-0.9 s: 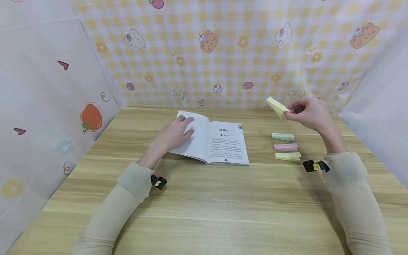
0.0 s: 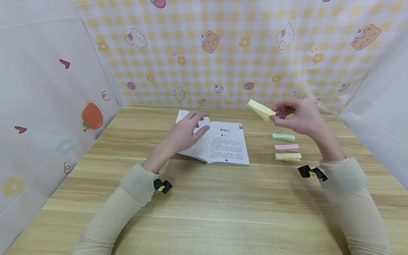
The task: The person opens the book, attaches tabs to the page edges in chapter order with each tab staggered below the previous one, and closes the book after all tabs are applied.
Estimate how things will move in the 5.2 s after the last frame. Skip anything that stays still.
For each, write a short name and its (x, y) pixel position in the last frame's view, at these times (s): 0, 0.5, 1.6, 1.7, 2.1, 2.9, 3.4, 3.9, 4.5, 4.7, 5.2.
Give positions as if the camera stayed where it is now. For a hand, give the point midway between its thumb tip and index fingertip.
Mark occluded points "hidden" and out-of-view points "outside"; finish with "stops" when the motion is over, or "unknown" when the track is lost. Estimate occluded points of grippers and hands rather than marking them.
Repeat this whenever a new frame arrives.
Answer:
yellow sticky tab pad: (261, 110) (249, 118) (234, 134) (234, 134) (233, 134) (233, 133) (233, 133) (229, 131) (212, 118) (207, 116) (197, 112)
left hand: (206, 121) (214, 122) (225, 136) (224, 136) (224, 135) (223, 136) (223, 137) (220, 133) (204, 121) (199, 118) (189, 113)
right hand: (271, 116) (259, 124) (245, 136) (245, 136) (242, 137) (242, 133) (243, 131) (246, 127) stops

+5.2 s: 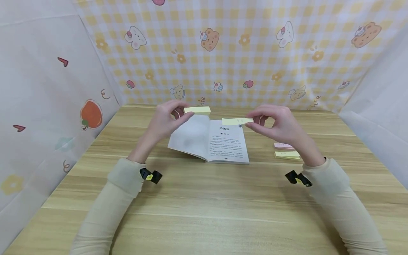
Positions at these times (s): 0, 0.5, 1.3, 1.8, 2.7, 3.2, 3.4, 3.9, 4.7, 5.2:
yellow sticky tab pad: (197, 110) (182, 106) (165, 108) (161, 113) (158, 124) (157, 127) (157, 128) stops
left hand: (189, 112) (174, 105) (157, 107) (152, 112) (151, 123) (149, 128) (149, 131) (148, 132) (150, 117) (155, 109)

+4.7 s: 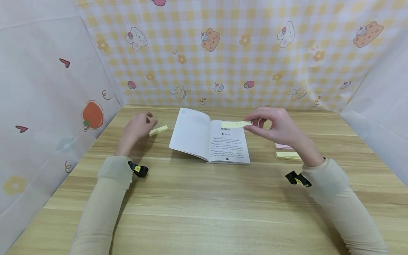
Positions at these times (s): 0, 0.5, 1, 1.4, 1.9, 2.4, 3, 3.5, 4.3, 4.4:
single yellow sticky tab: (236, 125) (237, 124) (239, 120) (242, 116) (245, 114) (249, 115) (248, 117) (250, 120) (249, 125) (249, 125)
left hand: (151, 118) (156, 110) (165, 106) (175, 105) (190, 107) (199, 112) (208, 114) (223, 117) (233, 127) (234, 128)
right hand: (245, 126) (245, 125) (247, 122) (250, 118) (252, 115) (255, 117) (253, 118) (255, 121) (253, 125) (254, 125)

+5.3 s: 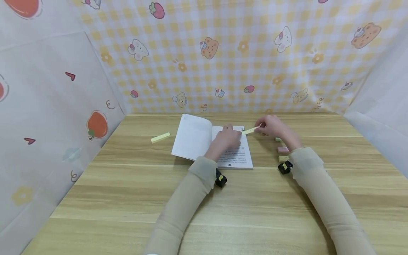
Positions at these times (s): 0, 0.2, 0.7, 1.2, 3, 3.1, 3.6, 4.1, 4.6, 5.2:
left hand: (238, 139) (239, 138) (240, 138) (240, 137) (239, 137) (238, 138) (231, 141) (222, 138) (221, 139) (216, 141)
right hand: (254, 129) (254, 130) (255, 130) (252, 129) (249, 136) (250, 136) (248, 136) (244, 137) (245, 141) (242, 145)

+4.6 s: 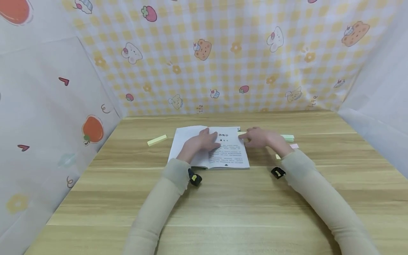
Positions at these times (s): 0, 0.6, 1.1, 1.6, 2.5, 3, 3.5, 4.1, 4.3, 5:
left hand: (217, 139) (212, 141) (208, 146) unknown
right hand: (241, 140) (238, 145) (237, 150) (240, 158) (241, 158) (241, 158) (239, 160) (237, 161) (236, 162) (232, 165)

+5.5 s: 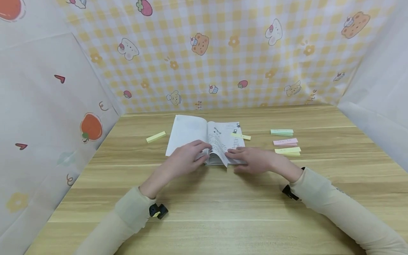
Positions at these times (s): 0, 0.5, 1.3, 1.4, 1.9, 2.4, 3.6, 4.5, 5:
single yellow sticky tab: (241, 136) (241, 136) (242, 125) (242, 122) (235, 106) (213, 106) (179, 107) (173, 121) (170, 124)
left hand: (208, 153) (208, 153) (206, 152) (206, 152) (207, 150) (206, 144) (188, 130) (177, 141) (180, 146)
right hand: (227, 163) (226, 163) (230, 145) (229, 144) (218, 137) (208, 137) (199, 163) (199, 165) (200, 167)

